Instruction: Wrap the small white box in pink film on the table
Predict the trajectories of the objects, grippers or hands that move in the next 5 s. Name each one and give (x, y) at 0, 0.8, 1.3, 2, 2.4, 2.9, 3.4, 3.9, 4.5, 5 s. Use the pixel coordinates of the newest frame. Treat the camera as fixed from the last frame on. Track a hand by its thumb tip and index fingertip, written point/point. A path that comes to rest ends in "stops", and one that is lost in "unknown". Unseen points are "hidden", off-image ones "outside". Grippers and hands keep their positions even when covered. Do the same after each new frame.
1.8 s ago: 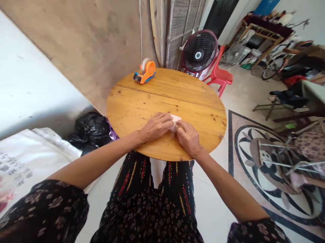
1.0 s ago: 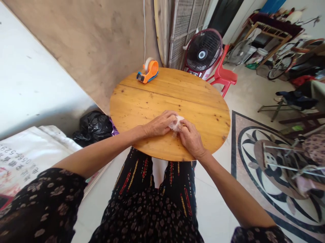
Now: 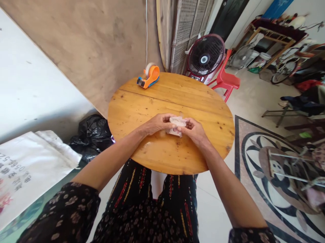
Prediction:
left hand: (177, 126)/(180, 120) (176, 125)/(178, 112) (174, 120)/(174, 114) (176, 125)/(179, 119) (177, 125)/(181, 119) (178, 125)/(181, 120) (178, 126)/(179, 118) (178, 124)/(178, 117) (178, 125)/(178, 114) (176, 130)/(182, 118)
right hand: (178, 128)/(181, 123) (178, 125)/(179, 121) (178, 121)/(183, 115) (179, 116)/(181, 115) (181, 112)/(181, 116) (181, 114)/(181, 118) (182, 116)/(179, 120) (184, 121)/(179, 123) (198, 107)/(196, 112) (188, 119)/(187, 116)

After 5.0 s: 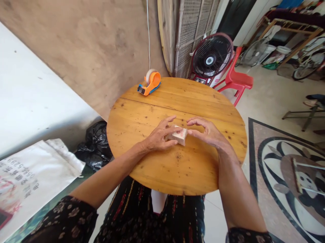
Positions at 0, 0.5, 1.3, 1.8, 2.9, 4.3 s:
left hand: (176, 142)/(182, 129) (176, 143)/(179, 120) (175, 139)/(177, 118) (174, 137)/(179, 126) (173, 138)/(175, 116) (171, 138)/(176, 119)
right hand: (188, 131)/(188, 127) (189, 134)/(186, 124) (180, 140)/(180, 118) (180, 137)/(180, 121) (179, 139)/(179, 120) (181, 134)/(180, 121)

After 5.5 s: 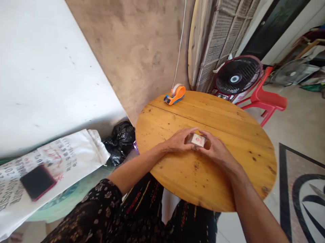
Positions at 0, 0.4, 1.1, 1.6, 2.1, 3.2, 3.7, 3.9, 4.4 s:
left hand: (193, 147)/(198, 129) (193, 147)/(198, 129) (193, 148)/(198, 128) (190, 145)/(197, 130) (191, 145)/(199, 135) (195, 144)/(196, 132) (195, 142)/(196, 130) (193, 138)/(194, 130) (187, 131)/(183, 135)
right hand: (197, 147)/(198, 131) (196, 149)/(198, 130) (195, 148)/(198, 130) (206, 138)/(204, 135) (197, 151)/(199, 131) (197, 149)/(199, 130) (199, 147)/(200, 129) (221, 131)/(213, 124) (223, 129)/(216, 128)

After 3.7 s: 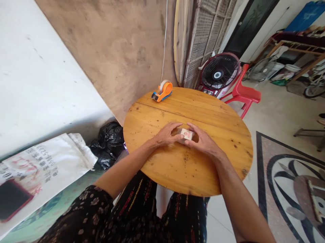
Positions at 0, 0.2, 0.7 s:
left hand: (183, 136)/(184, 125) (181, 132)/(182, 124) (176, 126)/(172, 130)
right hand: (187, 140)/(187, 123) (206, 124)/(199, 118) (208, 121)/(202, 121)

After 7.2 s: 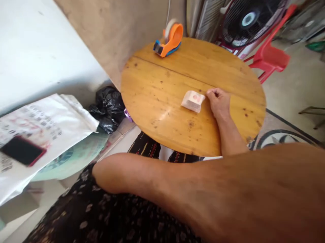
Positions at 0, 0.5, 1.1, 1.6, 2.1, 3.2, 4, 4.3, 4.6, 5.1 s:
right hand: (209, 92)/(206, 94) (208, 93)/(206, 94) (208, 93)/(206, 95) (208, 92)/(206, 95) (209, 91)/(206, 94) (206, 92)/(207, 93) (204, 90)/(201, 94) (205, 89)/(203, 93) (209, 87)/(206, 90) (212, 81)/(208, 84)

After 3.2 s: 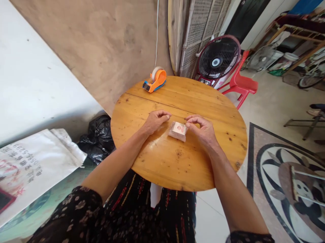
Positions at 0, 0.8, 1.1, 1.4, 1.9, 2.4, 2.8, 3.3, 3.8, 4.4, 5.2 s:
left hand: (171, 117)/(171, 116) (177, 126)/(179, 122) (177, 128)/(180, 121) (177, 130)/(180, 119) (181, 139)/(184, 114) (182, 144)/(188, 114) (181, 125)/(182, 115) (179, 120)/(179, 110) stops
right hand: (187, 124)/(188, 124) (186, 121)/(184, 124) (186, 121)/(185, 123) (190, 118)/(188, 120) (191, 113)/(189, 116) (193, 105)/(192, 108) (192, 107)/(191, 110) (192, 109)/(190, 112) (193, 107)/(190, 110) (190, 119)/(188, 121) (183, 119)/(180, 117)

